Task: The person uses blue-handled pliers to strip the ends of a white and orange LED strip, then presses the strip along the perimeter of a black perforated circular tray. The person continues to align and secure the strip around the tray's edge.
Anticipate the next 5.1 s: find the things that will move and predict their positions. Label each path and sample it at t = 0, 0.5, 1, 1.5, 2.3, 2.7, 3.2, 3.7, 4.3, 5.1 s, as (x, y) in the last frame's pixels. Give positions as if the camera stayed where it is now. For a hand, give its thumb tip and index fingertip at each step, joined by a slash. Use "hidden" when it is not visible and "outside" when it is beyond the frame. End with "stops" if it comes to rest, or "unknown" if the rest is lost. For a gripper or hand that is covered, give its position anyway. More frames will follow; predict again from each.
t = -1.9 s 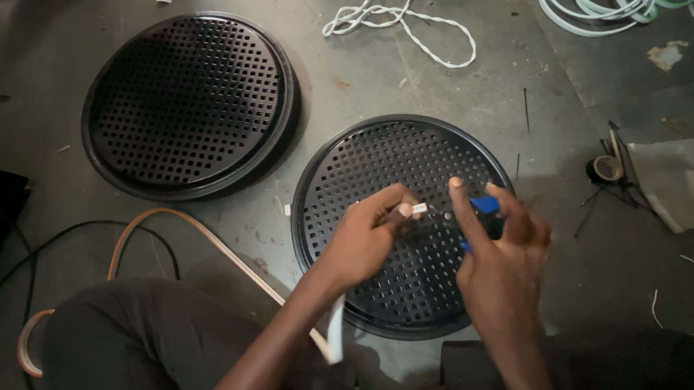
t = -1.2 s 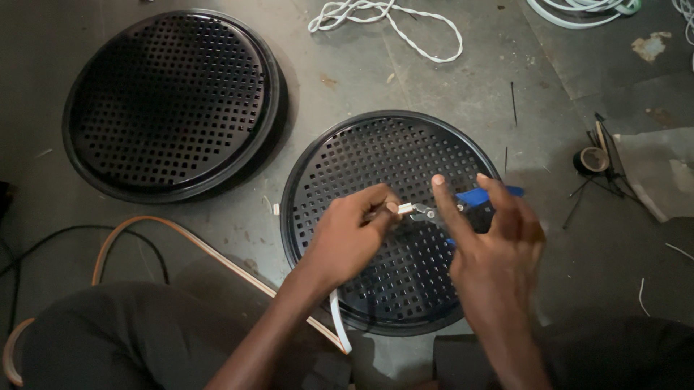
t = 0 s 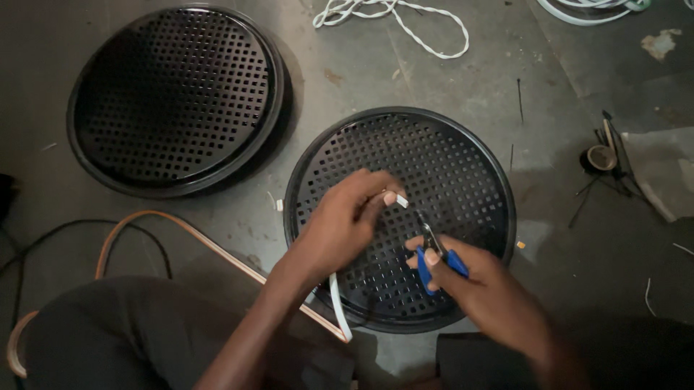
blue-handled pliers: (435, 250) (432, 252) (429, 263) (418, 268) (419, 266) (418, 271) (422, 270) (425, 258) (422, 255) (455, 242)
left hand: (384, 201)/(394, 194) (390, 210)/(401, 202) (384, 232)/(407, 211) (389, 230)/(407, 214) (388, 224)/(401, 214) (388, 245)/(408, 219) (383, 237)/(399, 224) (396, 213)/(404, 213) (402, 205)/(411, 208) (398, 198)/(407, 216)
right hand: (427, 260)/(412, 254) (421, 259)/(411, 249) (416, 273)/(419, 277) (412, 269)/(402, 270) (418, 264)/(400, 275) (409, 274)/(401, 277) (407, 278)/(407, 265) (406, 257)/(409, 255) (408, 260)/(405, 256) (435, 239)/(434, 224)

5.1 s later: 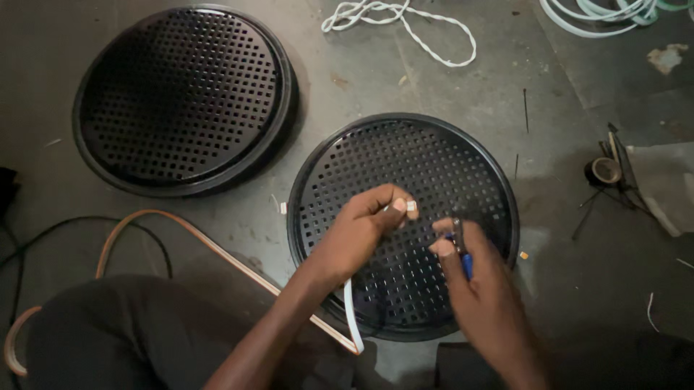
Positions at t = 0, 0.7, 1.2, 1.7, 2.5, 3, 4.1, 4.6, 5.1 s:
blue-handled pliers: (461, 247) (469, 226) (456, 239) (432, 293) (419, 267) (413, 267) (418, 260) stops
white and orange LED strip: (236, 263) (238, 261) (236, 262) (238, 235) (281, 145) (282, 146) (284, 143) (284, 144) (278, 146)
left hand: (404, 201)/(413, 219) (406, 223)/(410, 233) (395, 230)/(397, 233) (317, 146)/(321, 108) (401, 212)/(406, 223) (405, 214)/(403, 223) (404, 211)/(410, 211) stops
right hand: (441, 243)/(439, 228) (470, 266)/(449, 198) (453, 275)/(435, 221) (413, 289)/(405, 302) (422, 272)/(397, 269) (410, 272)/(395, 264) (413, 271)/(398, 257) (412, 270)/(406, 254) (409, 271)/(409, 264)

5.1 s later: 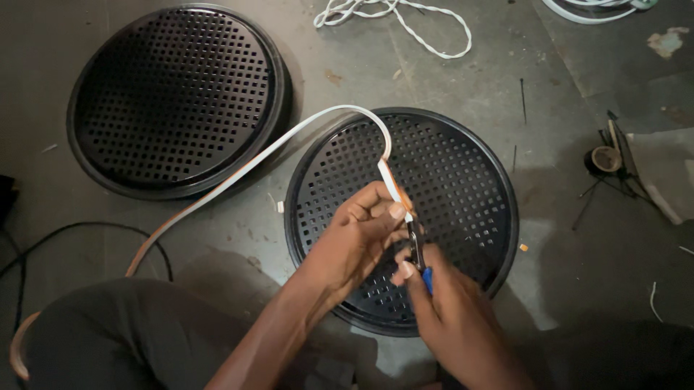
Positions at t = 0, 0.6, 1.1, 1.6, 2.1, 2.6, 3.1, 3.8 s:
blue-handled pliers: (420, 262) (419, 262) (422, 266) (421, 266) (427, 275) (425, 267) (398, 265) (407, 273)
white and orange LED strip: (271, 147) (274, 150) (274, 150) (271, 153) (274, 148) (271, 148) (272, 154) (281, 179)
left hand: (402, 209)/(407, 207) (407, 212)/(413, 210) (410, 217)/(416, 216) (409, 215)/(415, 217) (409, 216)/(416, 213) (401, 206)/(407, 215) (380, 205)/(385, 215) (381, 192)/(392, 205)
right hand: (407, 270)/(408, 263) (408, 271)/(414, 251) (412, 271)/(410, 264) (412, 273)/(407, 265) (412, 268)/(400, 277) (407, 263)/(414, 264) (388, 275)/(398, 277) (405, 277)/(390, 275)

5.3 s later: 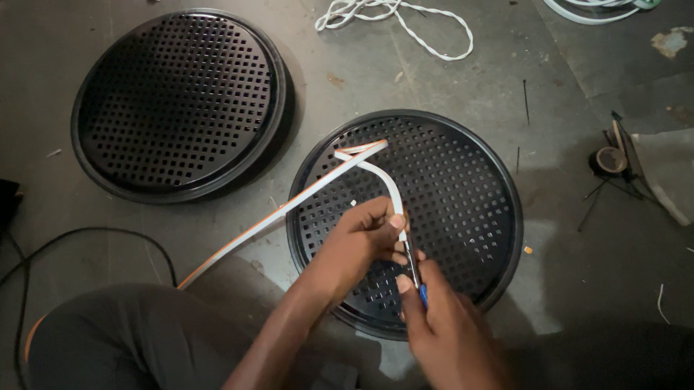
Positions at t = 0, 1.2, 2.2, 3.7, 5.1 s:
blue-handled pliers: (418, 282) (409, 286) (414, 291) (390, 305) (466, 254)
white and orange LED strip: (291, 204) (290, 207) (289, 211) (287, 213) (272, 136)
left hand: (404, 218)/(406, 235) (405, 219)/(411, 236) (409, 229)/(414, 243) (355, 177)/(347, 179) (411, 228)/(422, 243)
right hand: (408, 290)/(413, 274) (401, 298)/(382, 285) (407, 294)/(390, 287) (388, 294)/(382, 326) (428, 250)/(429, 237)

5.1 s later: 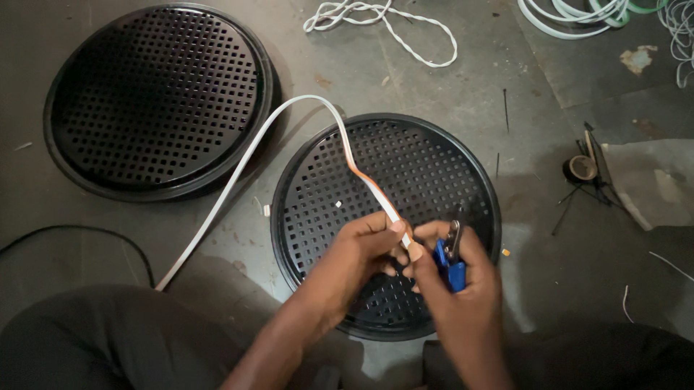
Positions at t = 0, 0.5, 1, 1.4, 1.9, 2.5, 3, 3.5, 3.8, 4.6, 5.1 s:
blue-handled pliers: (452, 255) (446, 263) (448, 263) (447, 274) (447, 285) (462, 270) (474, 264) (478, 260) (465, 256) (429, 265) (429, 268)
white and orange LED strip: (260, 132) (259, 139) (264, 132) (264, 135) (260, 143) (261, 140) (267, 138) (268, 150) (265, 150) (253, 159) (252, 161)
left hand: (399, 228)/(409, 243) (407, 235)/(395, 251) (413, 262)/(404, 255) (409, 259)/(401, 256) (412, 276)/(394, 276) (421, 267)/(401, 271) (423, 259)/(411, 226) (419, 257)/(423, 253) (403, 236)/(404, 229) (407, 243)/(404, 241) (401, 244)/(403, 252)
right hand: (415, 250)/(416, 237) (421, 250)/(425, 240) (429, 246)/(433, 240) (424, 259)/(431, 233) (431, 262)/(431, 244) (433, 250)/(438, 253) (440, 246)/(436, 245) (443, 245)/(439, 249) (440, 249)/(428, 242) (417, 268)/(425, 234) (415, 271)/(417, 246)

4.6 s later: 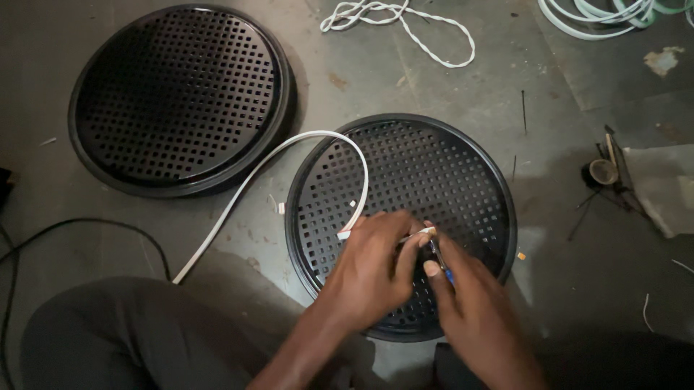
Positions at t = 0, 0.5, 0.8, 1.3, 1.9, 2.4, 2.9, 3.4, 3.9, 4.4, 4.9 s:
blue-handled pliers: (441, 263) (441, 266) (439, 271) (440, 275) (526, 263) (530, 278) (535, 294) (535, 294) (535, 294) (535, 294) hidden
white and orange LED strip: (271, 155) (270, 157) (271, 157) (269, 159) (277, 148) (282, 145) (281, 145) (271, 166) (278, 164) (303, 160) (393, 238)
left hand: (420, 241)/(417, 238) (414, 242)/(415, 250) (418, 254)/(411, 270) (417, 254)/(416, 273) (428, 249)/(427, 245) (432, 260)/(432, 253) (436, 264)/(429, 262) (391, 237)/(381, 227) (266, 182)/(262, 198) (309, 188)/(302, 181) (389, 263)/(415, 231)
right hand: (429, 266)/(438, 233) (427, 269)/(430, 245) (431, 277)/(428, 250) (426, 276)/(424, 248) (507, 269)/(540, 270) (477, 241)/(466, 235) (459, 250)/(447, 235) (628, 252)/(615, 248) outside (528, 264)/(524, 251) (497, 243)/(508, 233)

